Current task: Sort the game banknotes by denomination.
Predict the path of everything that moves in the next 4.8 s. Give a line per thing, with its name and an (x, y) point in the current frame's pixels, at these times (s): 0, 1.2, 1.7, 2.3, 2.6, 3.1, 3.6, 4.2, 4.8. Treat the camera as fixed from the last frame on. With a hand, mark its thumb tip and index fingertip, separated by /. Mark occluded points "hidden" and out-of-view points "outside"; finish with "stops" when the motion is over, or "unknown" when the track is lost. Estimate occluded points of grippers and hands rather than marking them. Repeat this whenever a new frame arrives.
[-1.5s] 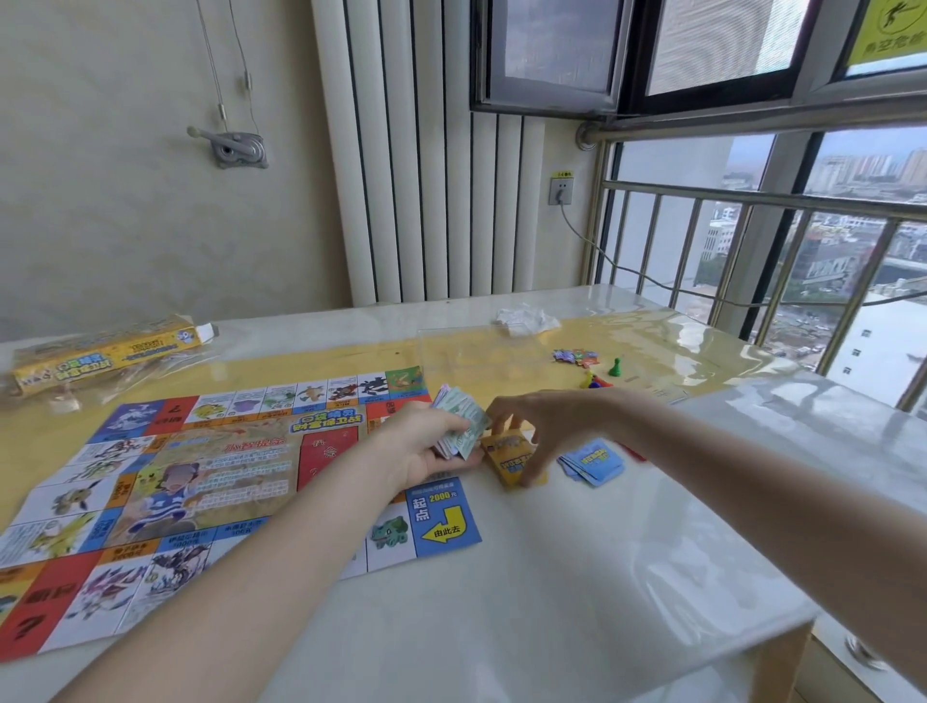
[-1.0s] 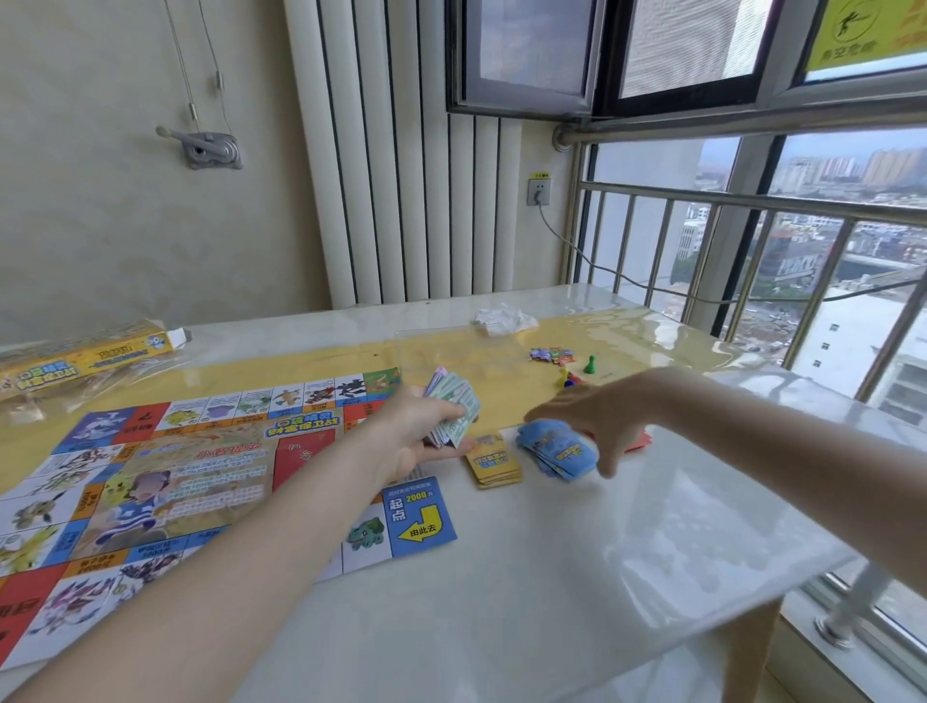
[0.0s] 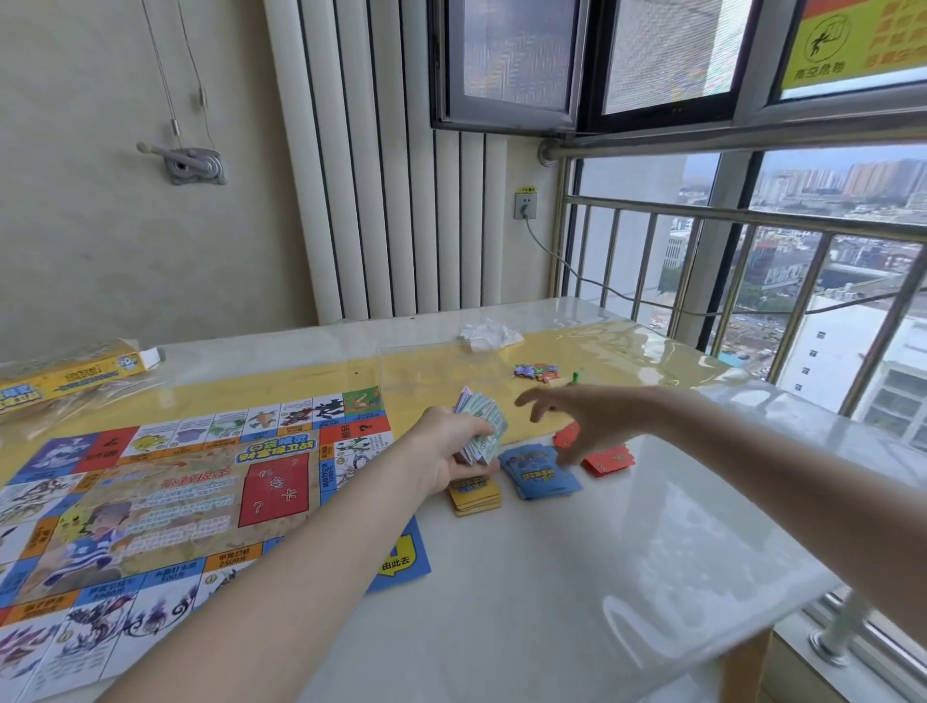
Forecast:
mixed bundle of game banknotes: (479, 426) (437, 460) (415, 461) (433, 470) (444, 459) (478, 469) (447, 461) (450, 464) (536, 440)
green banknote: hidden (457, 463) (489, 536) (501, 531) (501, 531) (501, 531) (501, 531) hidden hidden
pink banknote: hidden hidden (434, 458) (465, 483) (527, 479) (577, 518) stops
green banknote: hidden hidden hidden hidden (455, 463) (496, 477) (488, 495) (509, 540) (509, 540)
blue banknote: hidden hidden hidden hidden hidden hidden hidden (466, 481) (618, 454)
left hand: (495, 434)/(484, 425) (446, 463)/(456, 457) (423, 472)/(433, 457) (452, 489)/(456, 467) (460, 476)/(462, 454) (496, 494)/(493, 466) (468, 486)/(468, 460) (477, 485)/(470, 459) (552, 443)/(556, 437)
right hand: (557, 463)/(516, 408) (477, 466)/(474, 443) (498, 526)/(500, 506) (475, 472)/(483, 462) (539, 466)/(538, 451) (524, 464)/(535, 459) (496, 478)/(497, 469) (508, 467)/(530, 468) (638, 445)/(646, 438)

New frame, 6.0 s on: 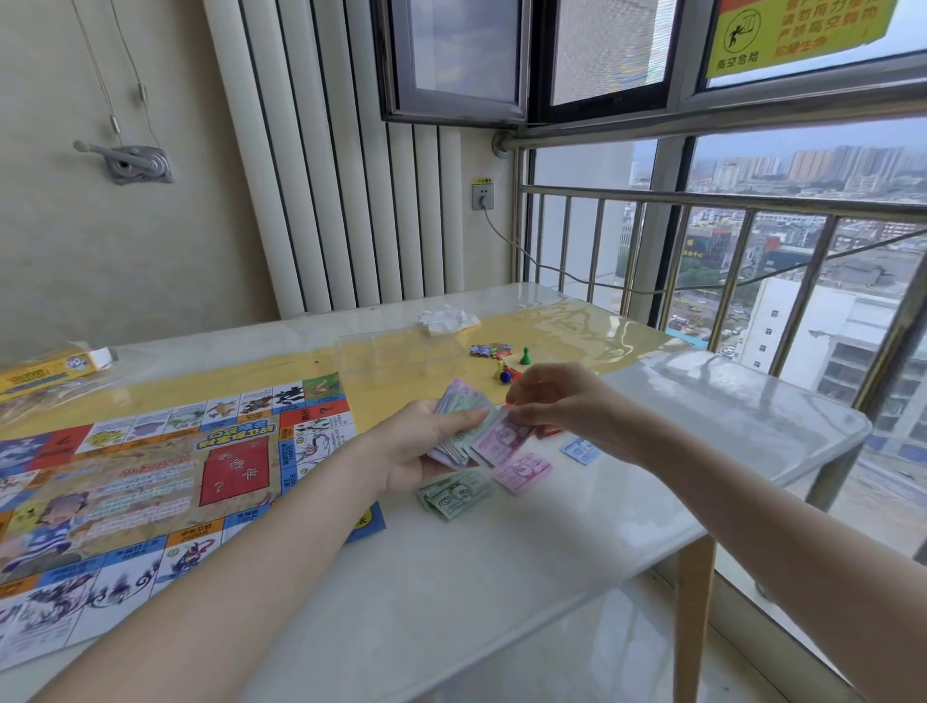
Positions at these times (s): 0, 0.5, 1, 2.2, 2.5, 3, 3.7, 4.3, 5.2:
mixed bundle of game banknotes: (462, 422) (438, 417) (466, 416) (431, 406) (399, 405) (405, 426) (472, 401) (510, 395) (521, 403)
pink banknote: (501, 438) (524, 463) (526, 474) stops
green banknote: hidden (449, 424) (479, 426) (475, 436) (463, 461) (461, 487) stops
purple banknote: hidden hidden hidden (465, 401) (424, 406) (428, 436) (559, 418) (586, 444) (622, 422)
green banknote: hidden hidden hidden hidden hidden hidden (480, 394) (518, 392) (538, 401)
left hand: (486, 419)/(488, 425) (464, 421)/(468, 418) (498, 428)/(499, 418) (461, 425)/(458, 404) (422, 420)/(411, 400) (432, 445)/(427, 428) (506, 400)/(505, 407) (517, 391)/(538, 384) (531, 418)/(539, 400)
right hand: (510, 418)/(510, 409) (538, 443)/(527, 432) (498, 410)/(500, 421) (488, 430)/(489, 428) (472, 453)/(479, 461) (459, 427)/(473, 428) (572, 412)/(573, 407) (599, 420)/(589, 417) (634, 391)/(632, 381)

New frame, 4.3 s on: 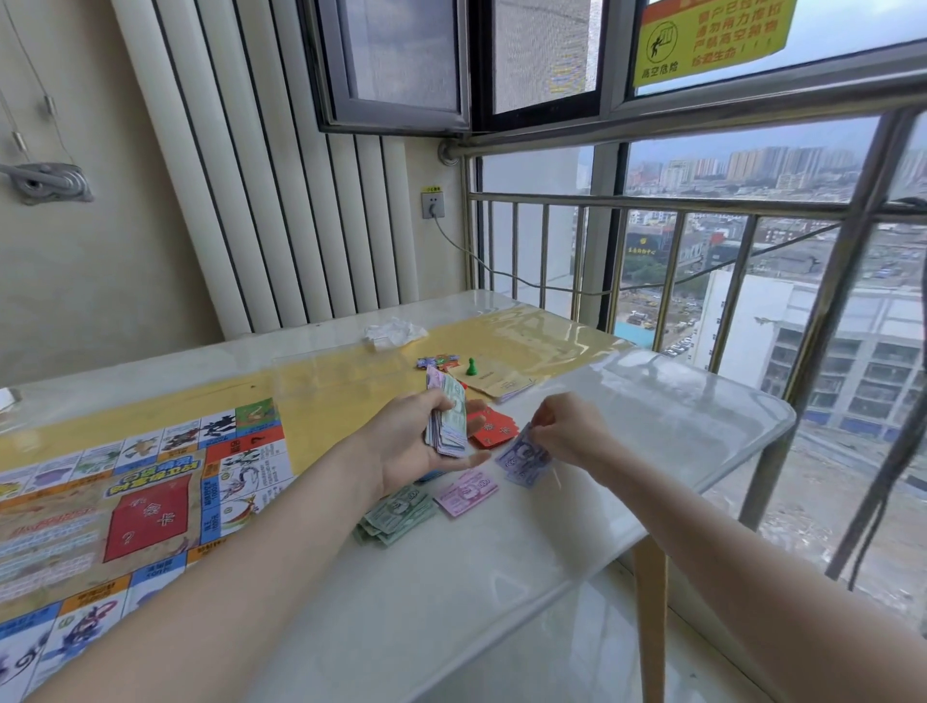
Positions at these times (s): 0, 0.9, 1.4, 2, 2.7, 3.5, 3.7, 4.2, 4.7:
mixed bundle of game banknotes: (446, 412) (459, 419) (401, 417) (317, 448) (332, 437) (338, 421) (345, 421) (367, 405) (445, 412)
purple banknote: (526, 457) (560, 431) stops
green banknote: (455, 409) (476, 416) (435, 431) (405, 503) (398, 513) stops
small bunch of blue banknotes: hidden hidden hidden (315, 458) (357, 443) (375, 441) (383, 439) (399, 430) (521, 461)
left hand: (453, 407)/(475, 399) (469, 434)/(477, 415) (423, 439)/(420, 416) (347, 463)/(354, 445) (360, 440)/(362, 429) (368, 440)/(362, 416) (377, 432)/(372, 416) (399, 411)/(393, 397) (471, 414)/(460, 404)
right hand: (541, 429)/(532, 427) (575, 397)/(573, 387) (434, 416)/(443, 412) (399, 500)/(410, 482) (386, 430)/(392, 435) (400, 421)/(400, 417) (408, 418)/(410, 417) (428, 406)/(429, 403) (532, 444)/(538, 444)

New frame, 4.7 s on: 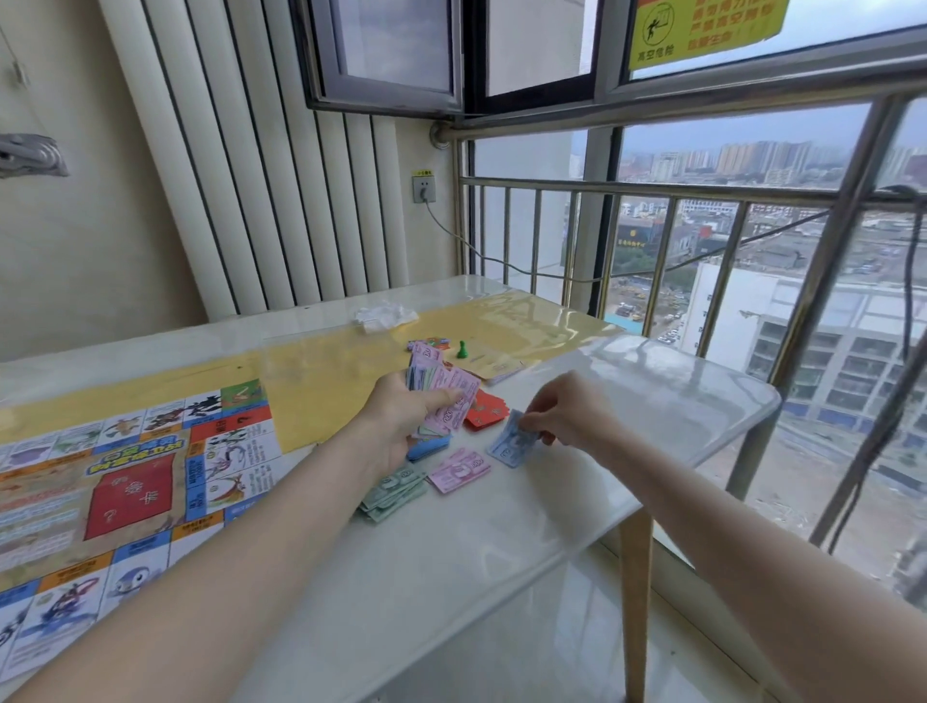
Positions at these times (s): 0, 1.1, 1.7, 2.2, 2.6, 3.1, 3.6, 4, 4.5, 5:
mixed bundle of game banknotes: (437, 390) (405, 392) (387, 412) (391, 407) (398, 404) (382, 408) (369, 416) (352, 424) (348, 429) (337, 402)
small bunch of pink banknotes: (455, 397) (444, 402) (447, 450) (434, 422) (432, 424) (457, 452) (453, 475) stops
small bunch of green banknotes: hidden hidden hidden hidden hidden (394, 415) (383, 424) (385, 426) (391, 417) (368, 414)
left hand: (463, 392)/(452, 382) (433, 406)/(435, 392) (412, 422)/(410, 409) (415, 406)/(419, 406) (428, 417)/(425, 404) (405, 414)/(392, 401) (394, 426)/(387, 412) (384, 408)/(391, 420) (375, 377)/(388, 408) (352, 412)/(375, 401)
right hand: (524, 424)/(530, 423) (459, 395)/(460, 387) (464, 435)/(473, 440) (458, 411)/(461, 416) (448, 414)/(452, 414) (475, 442)/(483, 441) (444, 423)/(462, 426) (410, 416)/(411, 414) (410, 405)/(412, 408) (393, 400)/(394, 400)

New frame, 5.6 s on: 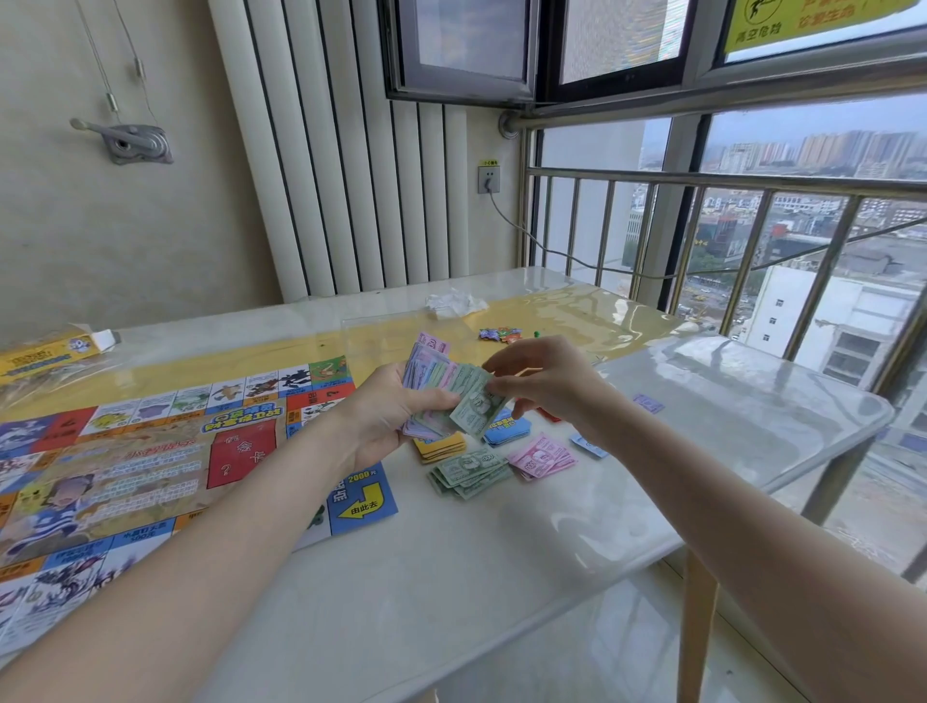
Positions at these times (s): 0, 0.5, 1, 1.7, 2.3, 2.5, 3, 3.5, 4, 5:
mixed bundle of game banknotes: (430, 386) (425, 386) (415, 377) (397, 401) (397, 430) (399, 430) (408, 410) (452, 393) (450, 403) (477, 426)
small bunch of green banknotes: (474, 401) (467, 404) (472, 360) (476, 445) (468, 468) (464, 466) (458, 473) stops
pink banknote: hidden hidden hidden hidden hidden hidden (420, 425) (471, 409) (482, 404) (541, 457)
left hand: (459, 401)/(461, 379) (454, 402)/(453, 380) (442, 374)/(444, 365) (419, 413)/(422, 404) (418, 448)/(415, 435) (419, 445)/(416, 435) (425, 424)/(423, 414) (486, 399)/(490, 396) (470, 402)/(493, 399) (487, 428)/(503, 432)
right hand: (491, 387)/(483, 376) (481, 391)/(474, 376) (492, 359)/(498, 350) (489, 433)/(478, 418) (482, 479)/(467, 447) (474, 477)/(461, 449) (477, 457)/(467, 463) (482, 384)/(484, 390) (497, 392)/(500, 393) (551, 438)/(529, 418)

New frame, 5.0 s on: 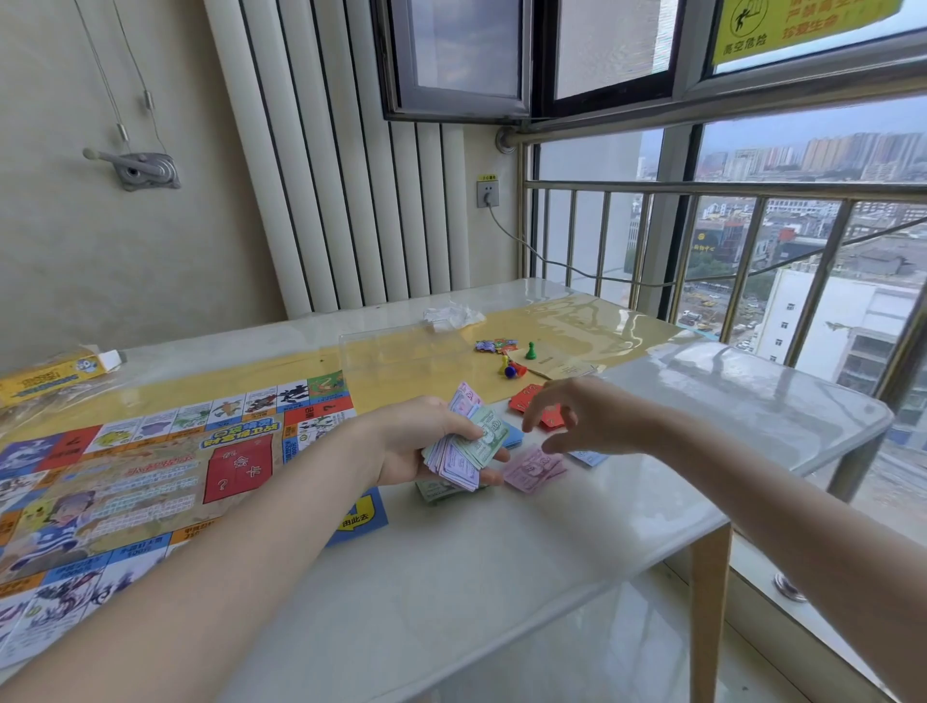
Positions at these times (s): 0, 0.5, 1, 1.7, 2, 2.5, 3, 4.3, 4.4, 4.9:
mixed bundle of game banknotes: (466, 438) (475, 438) (460, 407) (495, 358) (537, 348) (482, 387) (396, 400) (382, 459) (386, 459) (432, 390)
green banknote: (485, 433) (494, 434) (495, 411) (540, 373) (575, 358) (530, 400) (451, 484) stops
left hand: (476, 439)/(492, 443) (486, 439)/(496, 439) (488, 402)/(494, 405) (525, 368)/(516, 351) (567, 345)/(559, 339) (506, 400)/(502, 391) (425, 408)/(424, 400) (409, 472)/(412, 469) (412, 473)/(414, 470) (461, 386)/(462, 396)
right hand: (541, 448)/(520, 428) (544, 480)/(521, 454) (515, 398)/(514, 396) (556, 366)/(545, 360) (580, 353)/(579, 353) (545, 399)/(535, 385) (453, 464)/(460, 454) (471, 498)/(460, 466) (473, 499)/(462, 471) (464, 394)/(470, 401)

